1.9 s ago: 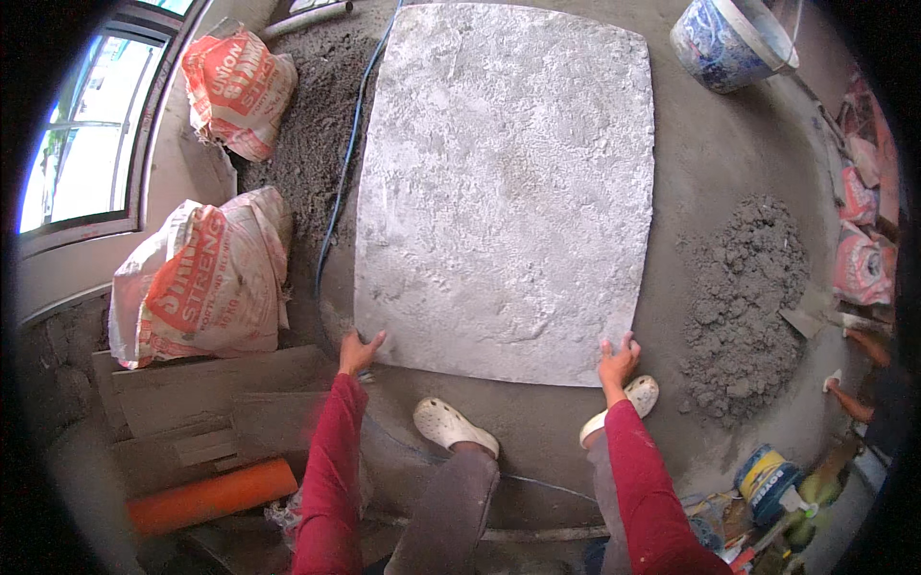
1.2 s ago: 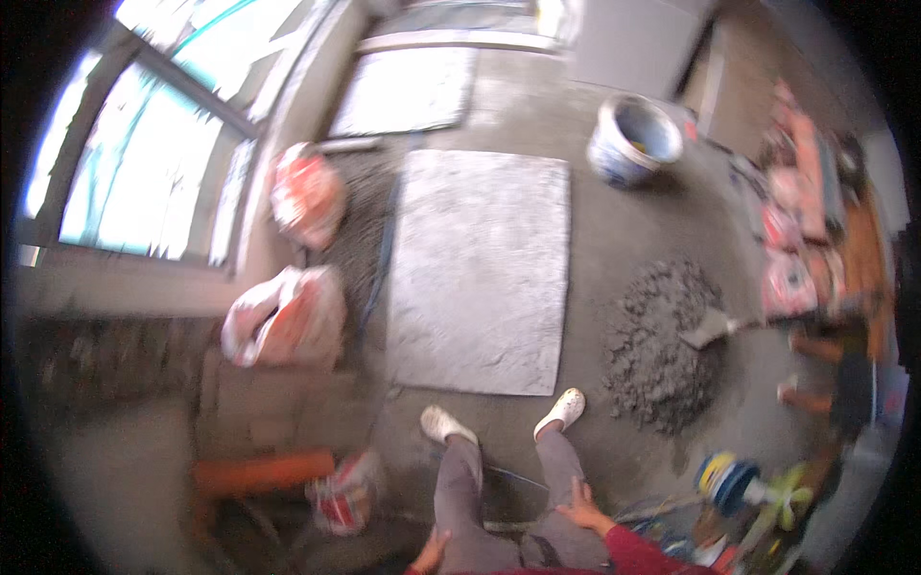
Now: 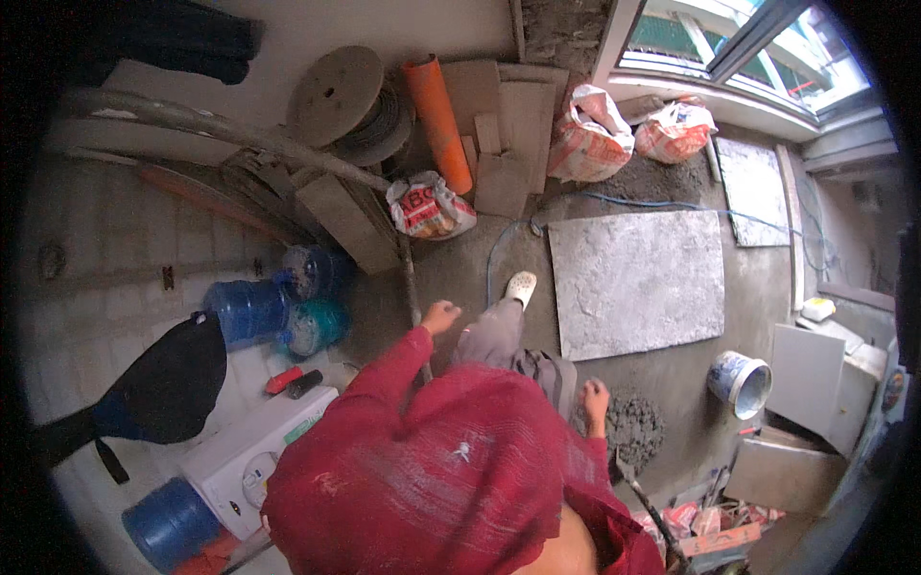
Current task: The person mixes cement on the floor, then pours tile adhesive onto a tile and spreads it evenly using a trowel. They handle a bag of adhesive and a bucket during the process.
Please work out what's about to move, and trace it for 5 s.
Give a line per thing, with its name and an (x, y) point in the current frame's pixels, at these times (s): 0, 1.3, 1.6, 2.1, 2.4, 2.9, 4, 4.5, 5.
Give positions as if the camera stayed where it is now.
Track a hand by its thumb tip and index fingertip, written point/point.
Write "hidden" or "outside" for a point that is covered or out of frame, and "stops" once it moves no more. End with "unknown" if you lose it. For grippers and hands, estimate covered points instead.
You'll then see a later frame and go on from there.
white and red ABC tile adhesive bag: (430, 207) (410, 206) (412, 208) (421, 224) (424, 232) (427, 242) (423, 244) (492, 256) (621, 293)
left hand: (459, 309)/(452, 306) (390, 228)/(385, 218) (386, 250)/(388, 239) (409, 237)/(401, 246) (410, 254)/(403, 266) (409, 266)/(407, 278) (390, 273)/(387, 284) (438, 261)/(433, 266) (605, 265)/(596, 264)
right hand: (584, 385)/(586, 381) (434, 203)/(433, 188) (446, 226)/(440, 213) (446, 216)/(455, 217) (441, 238)/(447, 242) (442, 252)/(453, 252) (441, 260)/(446, 267) (492, 287)/(489, 294) (609, 314)/(604, 316)

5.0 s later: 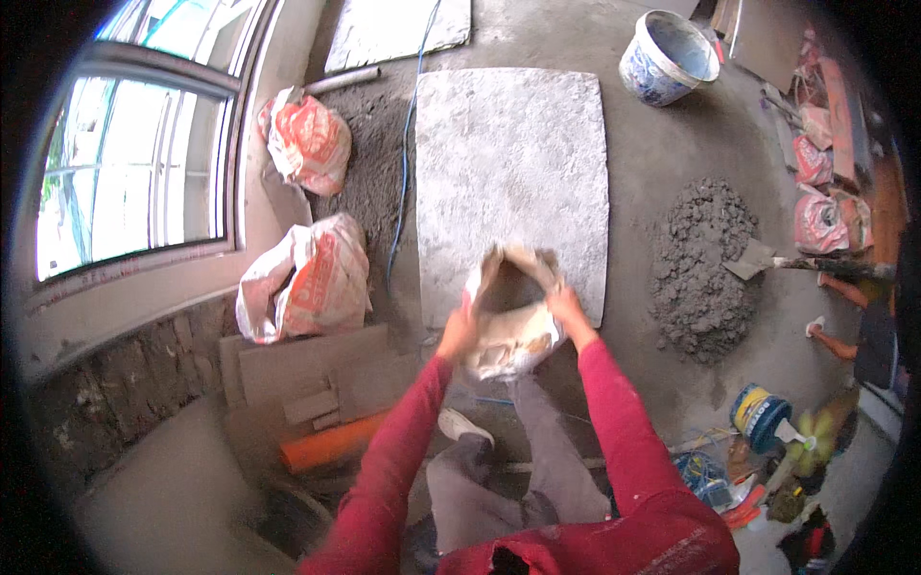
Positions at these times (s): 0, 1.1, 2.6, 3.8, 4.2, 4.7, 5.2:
white and red ABC tile adhesive bag: (512, 313) (505, 194) stops
left hand: (473, 307)/(473, 314) (461, 220)/(467, 234) (477, 329)/(441, 325) (480, 335)/(442, 325) (485, 339)/(444, 326) (481, 330)/(441, 316) (465, 242)/(454, 252)
right hand: (548, 295)/(550, 298) (559, 213)/(553, 229) (587, 322)/(604, 320) (596, 321)/(627, 313) (598, 314)/(635, 307) (604, 309)/(620, 310) (571, 234)/(569, 247)

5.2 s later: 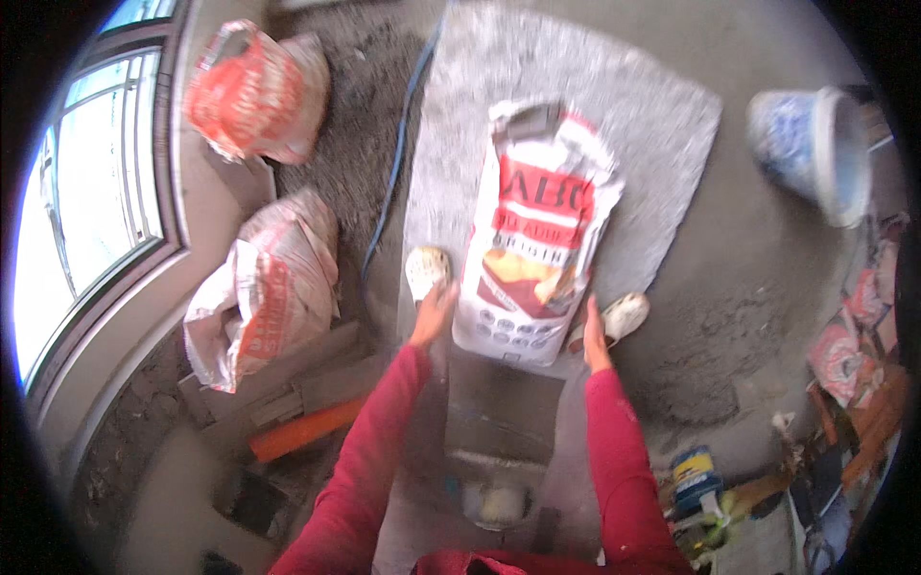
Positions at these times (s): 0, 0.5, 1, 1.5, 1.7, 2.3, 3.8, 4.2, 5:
white and red ABC tile adhesive bag: (535, 237) (532, 241) (541, 235) (539, 234) (547, 254) (553, 238) (556, 270) (548, 257) (538, 296)
left hand: (457, 287)/(444, 279) (447, 264)/(460, 271) (492, 233)/(502, 246) (476, 264)/(487, 269) (467, 289)/(477, 288) (485, 266)/(497, 274) (469, 307)/(480, 307) (476, 287)/(491, 285) (460, 346)/(465, 323)
right hand: (594, 297)/(586, 298) (588, 303)/(567, 296) (608, 265)/(583, 266) (585, 294)/(570, 290) (598, 323)/(576, 309) (603, 301)/(581, 298) (605, 321)/(584, 309) (597, 322)/(579, 306) (584, 371)/(569, 349)

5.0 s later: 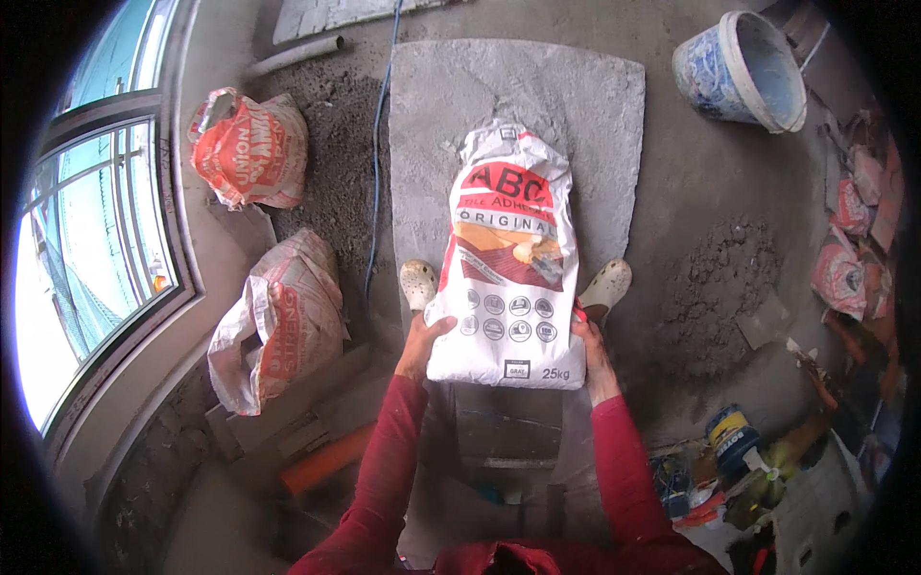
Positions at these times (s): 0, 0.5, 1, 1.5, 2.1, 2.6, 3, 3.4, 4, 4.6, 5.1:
white and red ABC tile adhesive bag: (508, 259) (514, 271) (508, 284) (498, 272) (503, 252) (505, 254) (508, 258) (507, 267) (505, 275) (506, 319) (498, 363)
left hand: (453, 322)/(457, 307) (446, 333)/(451, 305) (437, 339)/(446, 321) (457, 261)/(465, 279) (462, 278)/(465, 295) (463, 274)/(466, 284) (439, 272)/(453, 274) (433, 287)/(447, 288) (443, 290)/(450, 288) (434, 333)/(433, 337) (427, 352)/(418, 338)
right hand: (574, 327)/(558, 314) (582, 323)/(568, 303) (588, 333)/(567, 327) (553, 330)/(553, 331) (557, 312)/(541, 317) (553, 273)/(549, 287) (574, 282)/(554, 283) (572, 288)/(555, 289) (565, 299)/(559, 294) (561, 350)/(572, 332) (558, 359)/(565, 343)

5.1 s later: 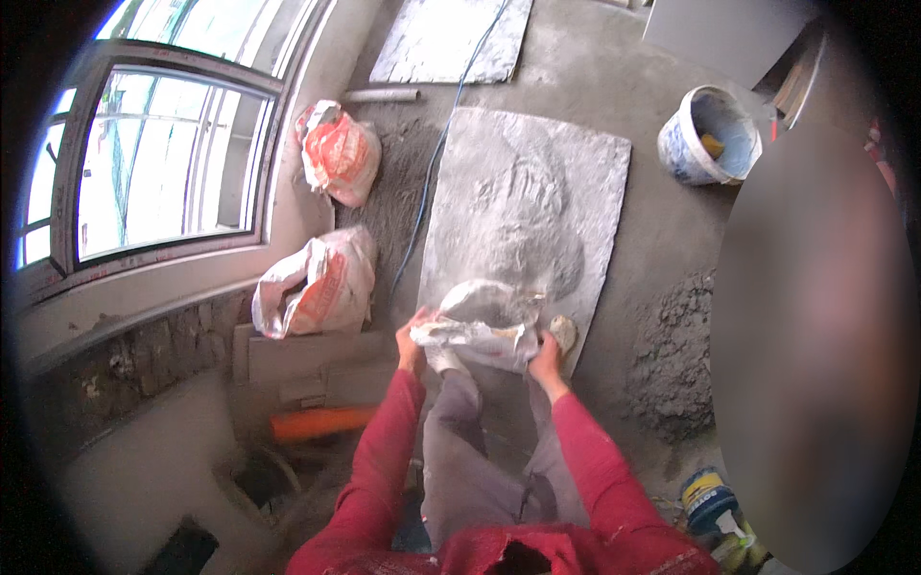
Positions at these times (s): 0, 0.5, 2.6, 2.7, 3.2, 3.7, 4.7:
white and red ABC tile adhesive bag: (479, 325) (496, 320) (378, 451) stops
trowel with orange-red handle: (774, 122) (774, 122) (774, 122) (774, 122) (774, 122) (774, 122) (817, 169)
left hand: (431, 314)/(427, 308) (455, 328)/(455, 314) (599, 438)/(594, 436) (642, 427)/(631, 427) (701, 202)/(689, 207) (726, 185)/(697, 155) (715, 188)/(690, 161)
right hand: (528, 346)/(535, 334) (542, 346)/(545, 326) (668, 303)/(671, 301) (683, 303)/(684, 302) (729, 300)/(725, 303) (750, 215)/(750, 218) (791, 191)/(792, 199)

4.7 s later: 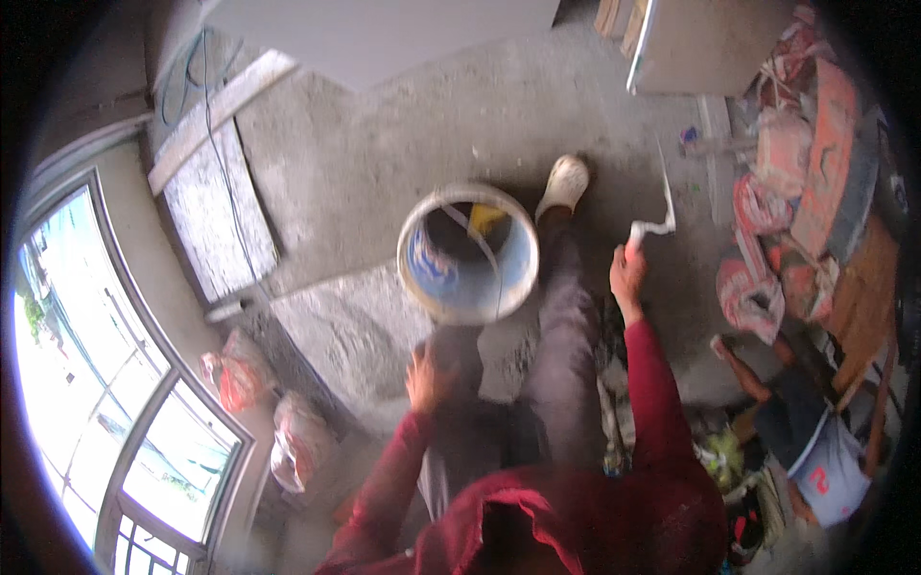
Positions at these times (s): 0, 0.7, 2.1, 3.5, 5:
trowel with orange-red handle: (656, 224) (554, 391) (387, 401) (395, 403) (418, 393)
left hand: (459, 369)/(432, 339) (518, 481)/(506, 466) (440, 484)/(435, 477) (452, 465)/(445, 460) (455, 462)/(452, 458)
right hand: (619, 243)/(623, 252) (541, 392)/(556, 379) (398, 393)/(401, 385) (403, 392)/(406, 388) (443, 385)/(435, 382)

